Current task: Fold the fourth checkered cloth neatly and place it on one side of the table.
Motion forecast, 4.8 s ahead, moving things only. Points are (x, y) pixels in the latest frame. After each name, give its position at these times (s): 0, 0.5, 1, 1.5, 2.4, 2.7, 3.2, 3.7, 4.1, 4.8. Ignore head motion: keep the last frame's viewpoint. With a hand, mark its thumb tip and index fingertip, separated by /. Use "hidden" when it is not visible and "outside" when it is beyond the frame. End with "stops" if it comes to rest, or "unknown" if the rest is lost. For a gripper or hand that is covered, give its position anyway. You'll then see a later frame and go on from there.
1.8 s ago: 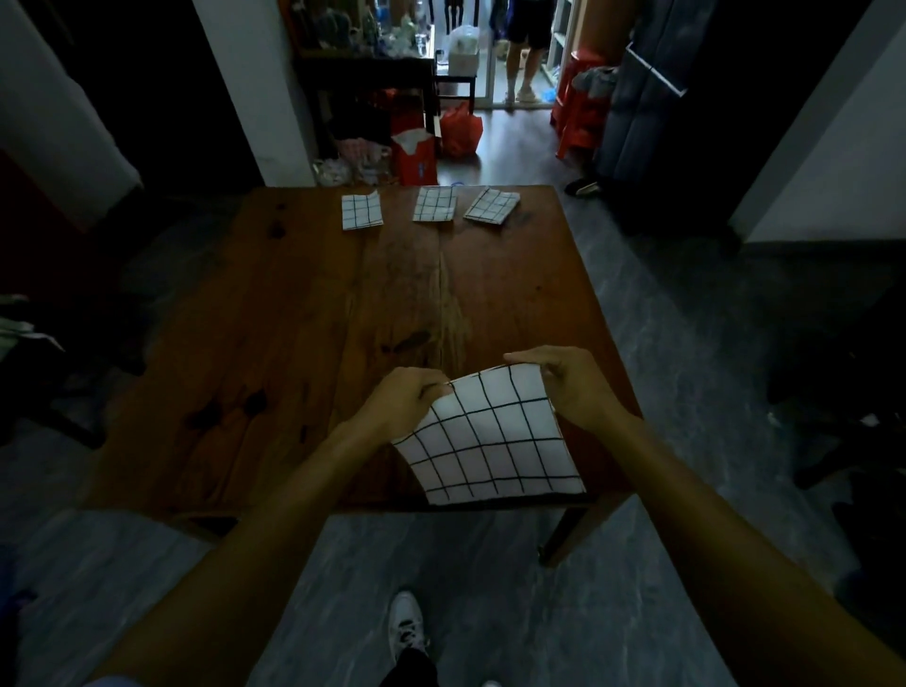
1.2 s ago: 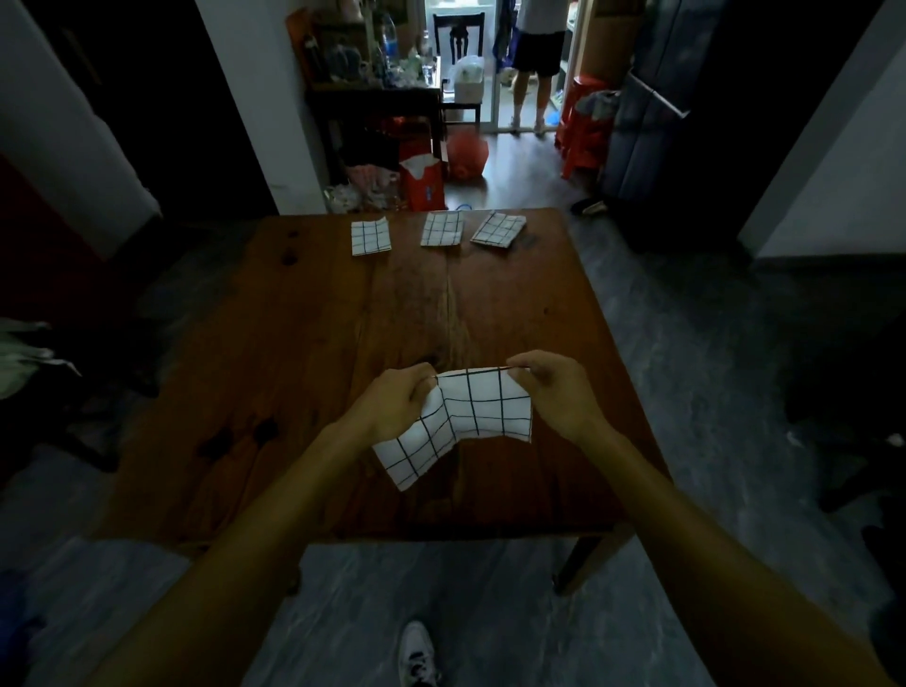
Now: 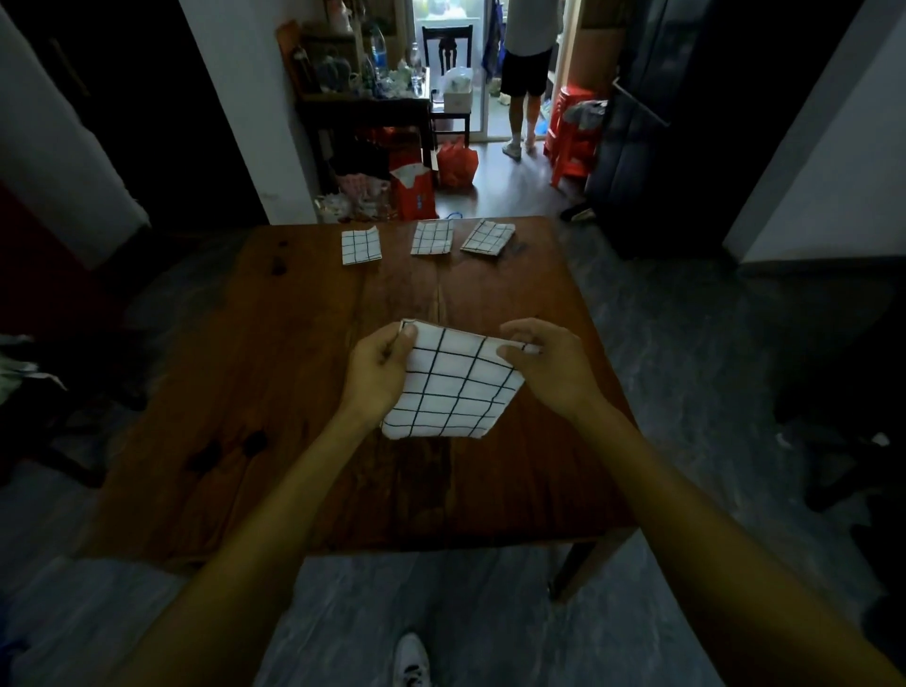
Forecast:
white checkered cloth: (452, 381) (458, 389) (463, 387) (450, 405) (460, 379) (465, 375) (437, 385) (445, 372) (451, 362) (434, 378)
left hand: (413, 329)/(421, 350) (403, 330)/(418, 330) (409, 335)/(416, 330) (435, 344)/(440, 339) (407, 390)/(407, 382) (426, 368)/(415, 346) (403, 342)/(404, 344) (414, 349)/(415, 348) (415, 368)/(408, 374) (414, 341)/(423, 340)
right hand: (499, 347)/(499, 331) (512, 339)/(509, 312) (519, 345)/(510, 313) (463, 347)/(461, 330) (482, 302)/(473, 302) (468, 309)/(459, 314) (473, 331)/(473, 320) (462, 328)/(463, 310) (472, 314)/(469, 313) (456, 355)/(453, 368)

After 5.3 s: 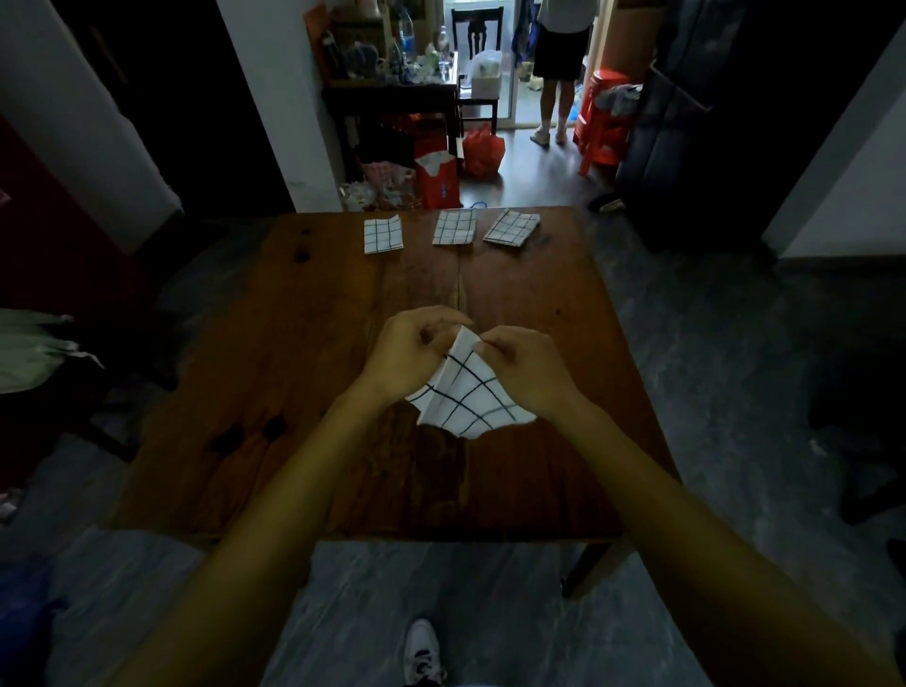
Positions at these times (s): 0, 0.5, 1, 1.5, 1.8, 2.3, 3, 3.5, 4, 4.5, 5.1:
white checkered cloth: (467, 391) (474, 390) (459, 358) (488, 385) (463, 396) (459, 400) (490, 430) (453, 445) (354, 480) (80, 558) outside
left hand: (458, 326)/(470, 324) (459, 323)/(469, 329) (427, 290)/(435, 291) (454, 356)/(454, 349) (433, 360)/(430, 351) (429, 360)/(424, 344) (490, 369)/(487, 348) (422, 355)/(434, 356) (305, 420)/(316, 420) outside/(7, 478) outside
right hand: (477, 343)/(473, 350) (477, 336)/(471, 340) (509, 369)/(507, 372) (514, 351)/(504, 350) (515, 348)/(504, 340) (513, 355)/(507, 337) (490, 372)/(479, 378) (483, 423)/(474, 420) (419, 479)/(420, 453) (100, 512)/(112, 530) outside/(4, 491)

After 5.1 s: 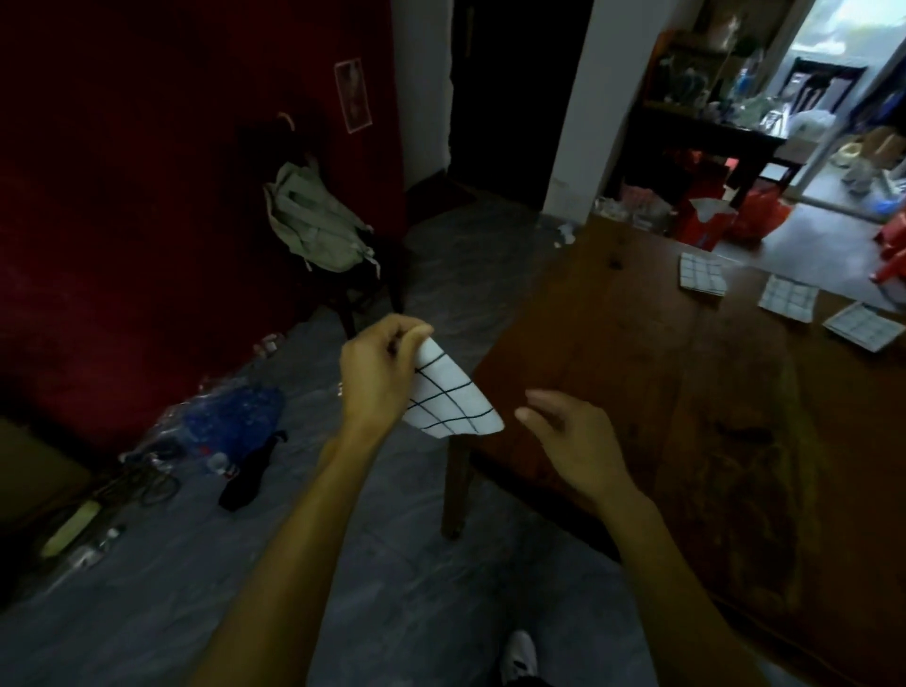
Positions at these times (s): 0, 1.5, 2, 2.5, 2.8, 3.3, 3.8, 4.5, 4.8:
white checkered cloth: (444, 395) (359, 223) (370, 182) (435, 131) (455, 128) (480, 95) (549, 105) (652, 115) (686, 120)
left hand: (423, 327)/(431, 328) (341, 210)/(341, 209) (354, 172)/(353, 160) (423, 118)/(423, 108) (444, 117)/(446, 106) (476, 85)/(480, 76) (546, 97)/(555, 90) (653, 106)/(669, 95) (689, 111)/(709, 105)
right hand: (521, 412)/(523, 391) (372, 214)/(371, 209) (384, 173)/(388, 173) (444, 131)/(458, 120) (464, 126)/(477, 117) (487, 91)/(501, 82) (555, 101)/(570, 93) (658, 113)/(676, 113) (690, 120)/(708, 121)

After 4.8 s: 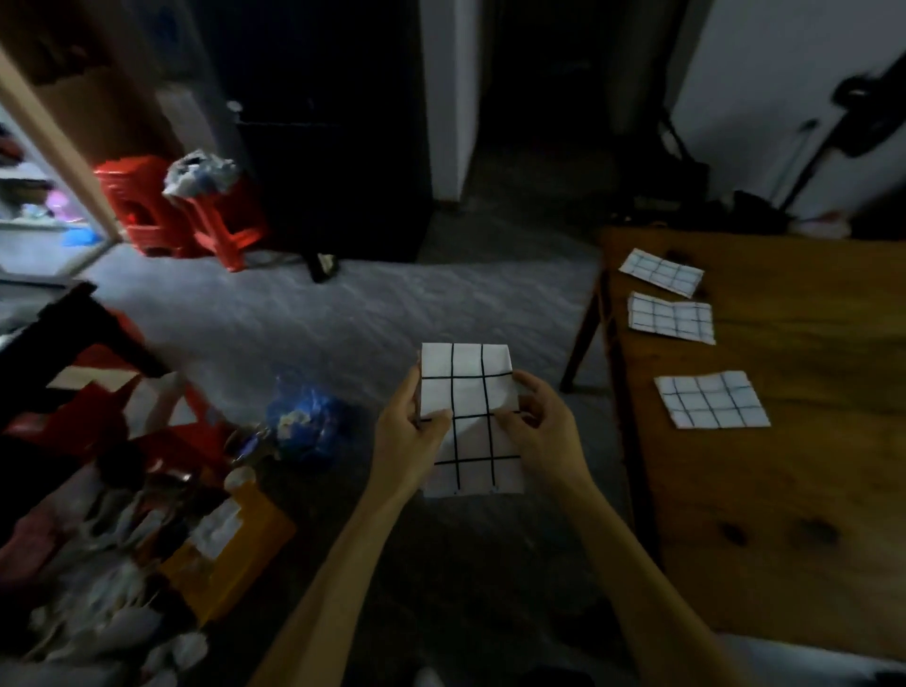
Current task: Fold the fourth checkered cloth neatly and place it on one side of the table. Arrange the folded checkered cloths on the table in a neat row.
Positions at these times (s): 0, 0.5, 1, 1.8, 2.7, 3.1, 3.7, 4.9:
white checkered cloth: (470, 416) (624, 402) (733, 468) (750, 515) stops
left hand: (452, 407)/(435, 361) (615, 381)/(614, 335) (734, 436)/(762, 407) (775, 477)/(792, 471) (766, 459)/(783, 451) (706, 385)/(716, 371) (708, 377)/(717, 362) (661, 302)/(673, 301)
right hand: (496, 404)/(514, 367) (657, 399)/(682, 379) (766, 475)/(800, 477) (779, 535)/(798, 546) (742, 491)/(782, 525) (703, 415)/(733, 423) (704, 405)/(730, 412) (653, 317)/(675, 325)

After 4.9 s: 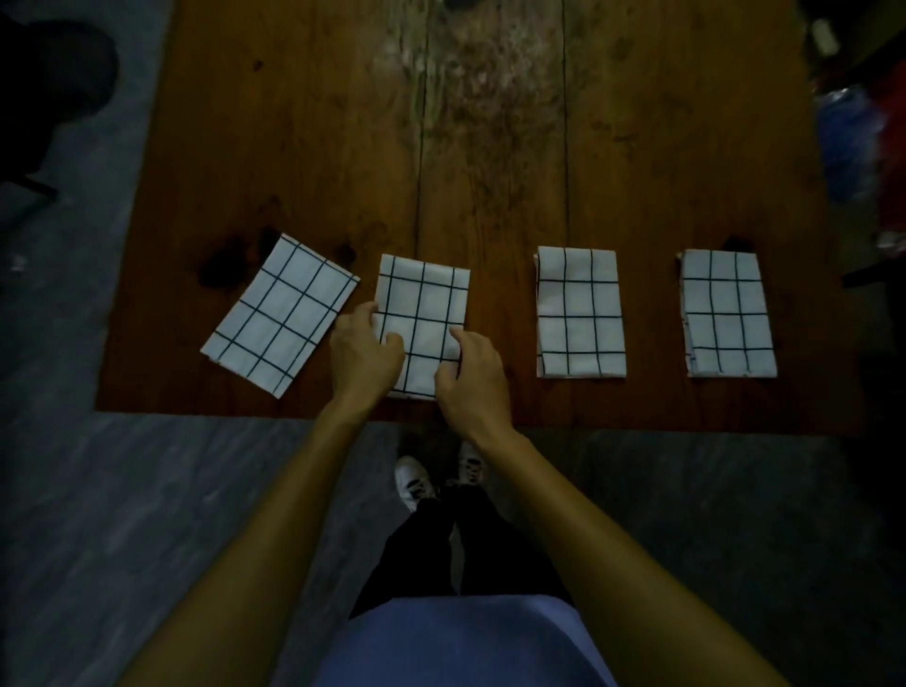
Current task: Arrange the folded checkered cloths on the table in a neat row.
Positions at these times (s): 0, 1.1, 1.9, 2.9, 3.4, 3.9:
white checkered cloth: (420, 327) (436, 312) stops
white checkered cloth: (280, 314) (292, 313) (275, 297) (263, 297) (270, 299) (233, 300)
left hand: (397, 333)/(378, 306) (260, 301)/(248, 275) (243, 282)/(230, 257) (238, 287)/(217, 256) (272, 296)/(251, 249) (235, 264)/(238, 222)
right hand: (445, 361)/(454, 324) (323, 357)/(332, 314) (286, 303)/(305, 261) (296, 297)/(313, 258) (275, 307)/(304, 259) (273, 264)/(290, 227)

